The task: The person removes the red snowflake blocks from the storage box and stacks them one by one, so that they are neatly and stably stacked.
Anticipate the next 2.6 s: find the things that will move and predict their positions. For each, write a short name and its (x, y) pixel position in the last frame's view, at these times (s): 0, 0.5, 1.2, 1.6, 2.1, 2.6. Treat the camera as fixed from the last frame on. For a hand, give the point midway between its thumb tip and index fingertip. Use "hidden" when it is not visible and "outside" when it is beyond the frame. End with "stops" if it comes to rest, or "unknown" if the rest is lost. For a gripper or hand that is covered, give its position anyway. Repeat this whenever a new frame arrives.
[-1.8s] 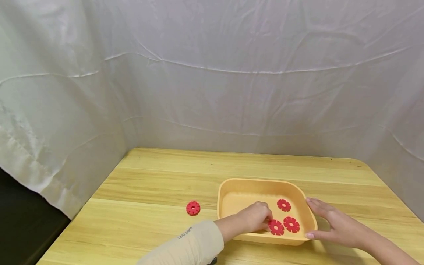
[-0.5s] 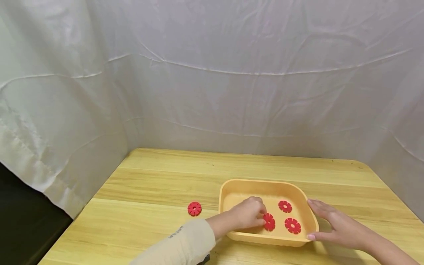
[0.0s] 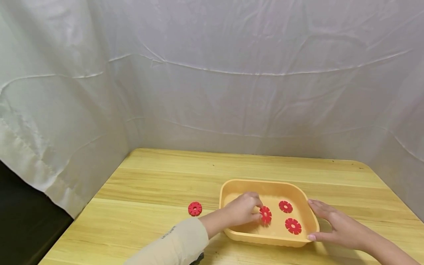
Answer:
red snowflake block: (265, 215) (261, 206) (251, 200) (245, 198) (237, 198) (228, 197)
left hand: (263, 212) (258, 205) (248, 200) (242, 198) (234, 198) (225, 197)

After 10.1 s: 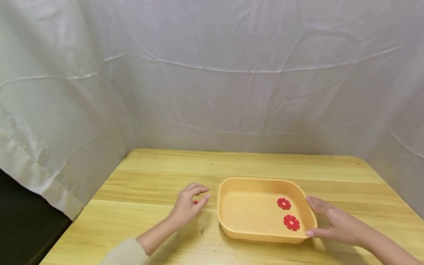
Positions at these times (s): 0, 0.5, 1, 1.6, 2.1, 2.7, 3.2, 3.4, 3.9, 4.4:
left hand: (211, 194) (223, 192) (237, 190) (249, 191) (262, 195) (273, 193) (283, 192) (288, 194) (292, 201) (292, 211)

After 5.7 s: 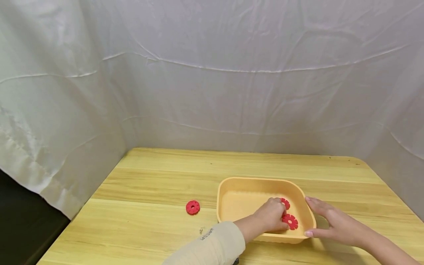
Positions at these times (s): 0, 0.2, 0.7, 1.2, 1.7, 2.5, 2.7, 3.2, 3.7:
red snowflake block: (290, 222) (290, 222) (289, 221) (290, 218) (290, 213) (283, 205) (280, 203) (276, 205) (270, 205)
left hand: (287, 223) (286, 223) (286, 222) (288, 218) (288, 214) (281, 205) (279, 204) (275, 205) (268, 205)

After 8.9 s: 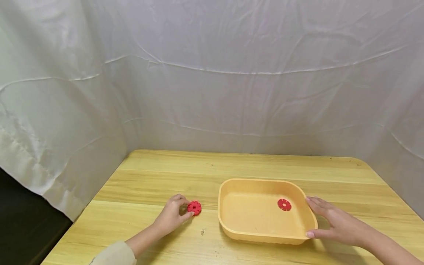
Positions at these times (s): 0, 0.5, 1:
left hand: (193, 210) (192, 209) (197, 196)

